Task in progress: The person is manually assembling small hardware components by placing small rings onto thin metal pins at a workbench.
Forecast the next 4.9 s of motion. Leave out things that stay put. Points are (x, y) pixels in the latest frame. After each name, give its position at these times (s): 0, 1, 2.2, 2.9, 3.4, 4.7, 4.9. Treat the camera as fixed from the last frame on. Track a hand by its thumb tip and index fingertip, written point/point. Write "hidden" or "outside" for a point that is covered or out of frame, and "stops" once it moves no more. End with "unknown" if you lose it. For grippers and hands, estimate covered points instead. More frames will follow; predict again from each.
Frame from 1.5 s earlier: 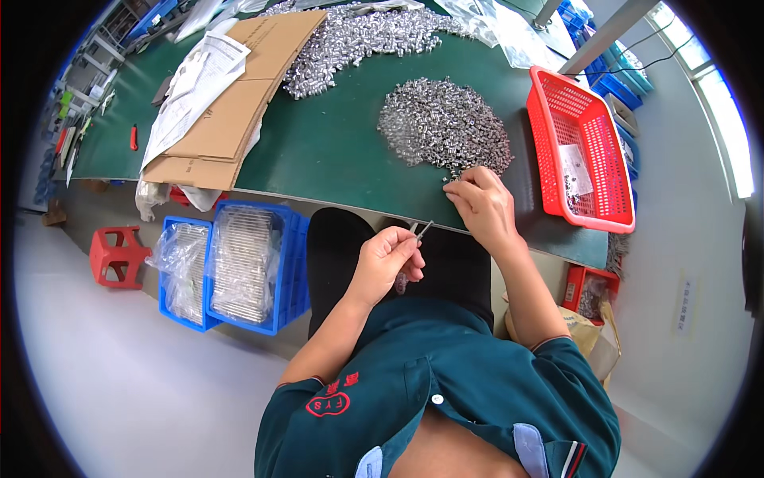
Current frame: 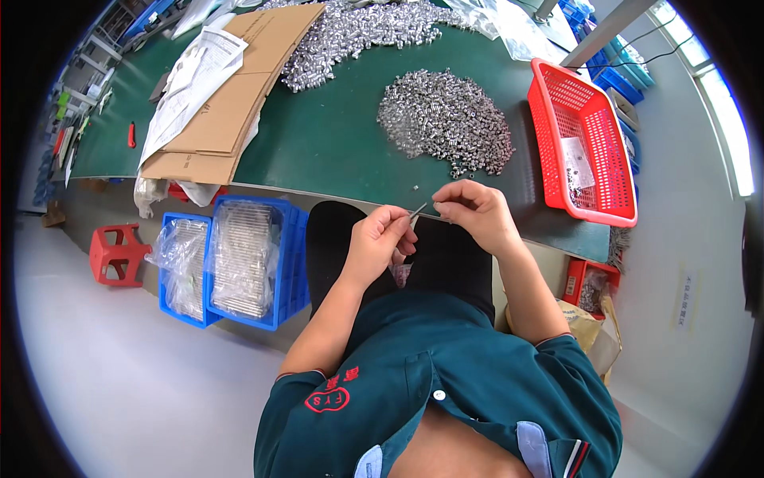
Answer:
thin metal pin: (418, 212) (416, 239) (401, 224) (413, 224) (422, 236) (420, 228) (419, 227)
small metal ring: (415, 188) (415, 188) (415, 188) (424, 217) (436, 232) hidden hidden
left hand: (405, 218)/(410, 221) (405, 241)/(409, 247) (390, 231)/(397, 238) (398, 231)/(403, 237) (408, 241)/(409, 242) (408, 235)/(412, 241) (408, 233)/(412, 239)
right hand: (441, 208)/(438, 200) (437, 233)/(433, 225) (431, 197)/(426, 182) (431, 207)/(429, 211) (441, 225)/(442, 227) (462, 195)/(460, 184) (458, 190)/(455, 180)

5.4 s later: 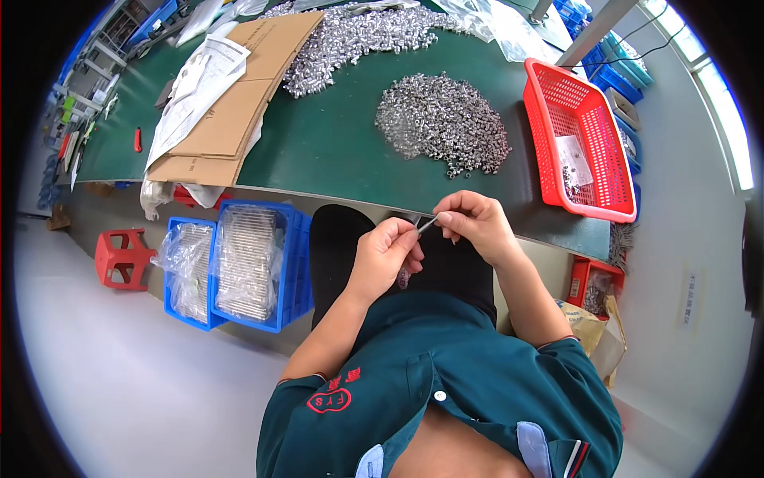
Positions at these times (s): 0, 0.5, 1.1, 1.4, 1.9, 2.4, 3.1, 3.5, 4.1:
thin metal pin: (425, 226) (428, 234) (421, 226) (422, 225) (421, 224) (437, 188) (438, 190) (422, 190) (421, 198)
left hand: (413, 232)/(418, 238) (418, 240)/(423, 244) (408, 233)/(412, 239) (408, 233)/(413, 239) (409, 230)/(413, 236) (427, 195)/(436, 198) (427, 197)/(435, 200) (416, 198)/(425, 198) (409, 205)/(418, 209)
right hand: (441, 214)/(437, 211) (441, 232)/(440, 226) (459, 182)/(457, 170) (460, 187)/(459, 180) (470, 171)/(471, 166) (471, 168)/(472, 162) (503, 184)/(497, 187) (596, 287)/(598, 285) (500, 236)/(499, 227)

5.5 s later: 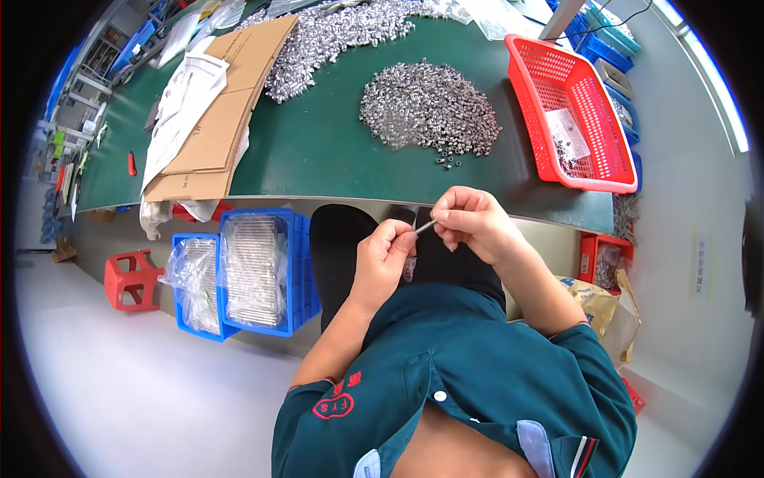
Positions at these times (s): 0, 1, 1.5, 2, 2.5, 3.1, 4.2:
thin metal pin: (424, 227) (415, 217) (420, 210) (414, 216) (423, 218) (427, 221) (560, 114)
small metal ring: hidden hidden (454, 170) (444, 188) (432, 208) (439, 214) hidden
left hand: (412, 233)/(412, 237) (403, 225)/(408, 237) (408, 221)/(412, 233) (405, 224)/(409, 234) (411, 226)/(414, 236) (415, 229)/(414, 237) (556, 106)/(536, 122)
right hand: (439, 212)/(439, 215) (454, 172)/(457, 164) (459, 172)/(464, 168) (448, 179)/(450, 173) (436, 203)/(434, 203) (443, 213)/(443, 211) (547, 123)/(548, 109)

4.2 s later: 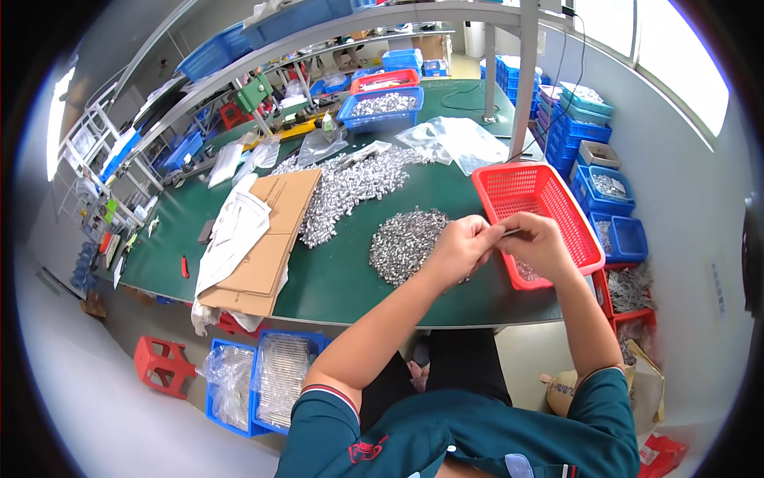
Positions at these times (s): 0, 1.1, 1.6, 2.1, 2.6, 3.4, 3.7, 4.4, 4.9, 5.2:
thin metal pin: (506, 233) (391, 315) (388, 339) (403, 340) (418, 335) (428, 350) (426, 350) (420, 345) stops
small metal ring: hidden hidden hidden hidden (427, 325) (432, 345) (431, 345) (425, 338) (430, 341) hidden
left hand: (500, 228)/(490, 246) (384, 325)/(392, 330) (388, 351)/(392, 353) (402, 351)/(407, 351) (414, 346)/(418, 347) (419, 358)/(421, 359) (419, 357)/(422, 360) (412, 353)/(418, 358) (414, 353)/(421, 359) (410, 350)/(416, 356)
right hand: (500, 243)/(499, 232) (463, 291)/(459, 280) (439, 296)/(436, 289) (438, 300)/(440, 297) (432, 324)/(428, 319) (439, 343)/(436, 338) (438, 345)/(437, 339) (428, 343)/(425, 335) (425, 350)/(421, 346) (433, 339)/(424, 327)

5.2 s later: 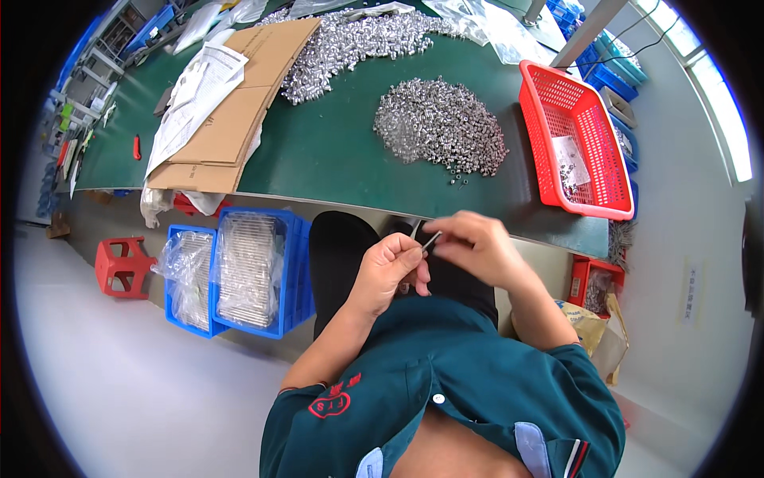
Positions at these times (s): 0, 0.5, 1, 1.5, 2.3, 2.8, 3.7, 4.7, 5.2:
small metal ring: hidden hidden (438, 229) (442, 240) (438, 249) (444, 232) stops
right hand: (447, 239)/(438, 222) (459, 188)/(458, 179) (447, 221)/(442, 224) (448, 229)/(446, 235) (441, 248)/(446, 244) (448, 237)/(441, 213) (452, 230)/(449, 225) (449, 222)/(437, 227) (443, 234)/(434, 233)

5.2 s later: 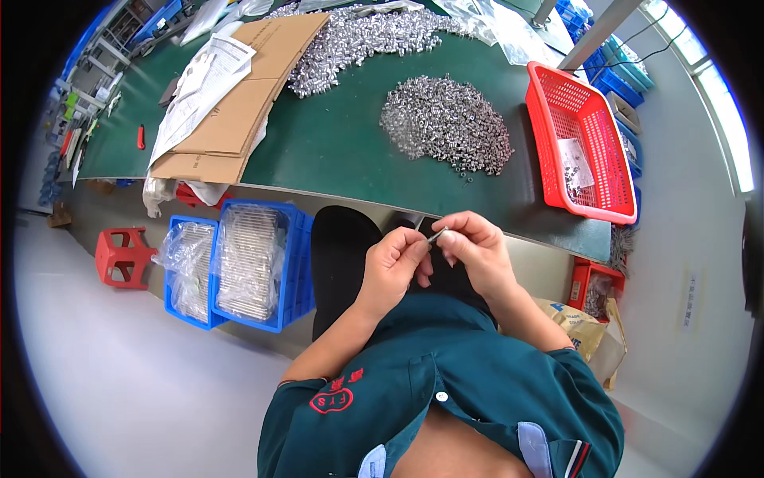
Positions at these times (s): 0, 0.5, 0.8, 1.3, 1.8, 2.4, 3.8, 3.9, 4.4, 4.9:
small metal ring: hidden hidden (469, 182) (445, 221) (445, 234) (441, 232) hidden hidden hidden hidden
right hand: (445, 231)/(437, 229) (481, 187)/(481, 177) (475, 185)/(476, 179) (451, 217)/(449, 215) (452, 233)/(452, 227) (445, 238)/(437, 227) (442, 222)/(440, 218) (441, 228)/(440, 222) (449, 236)/(449, 230) (443, 231)/(446, 227)

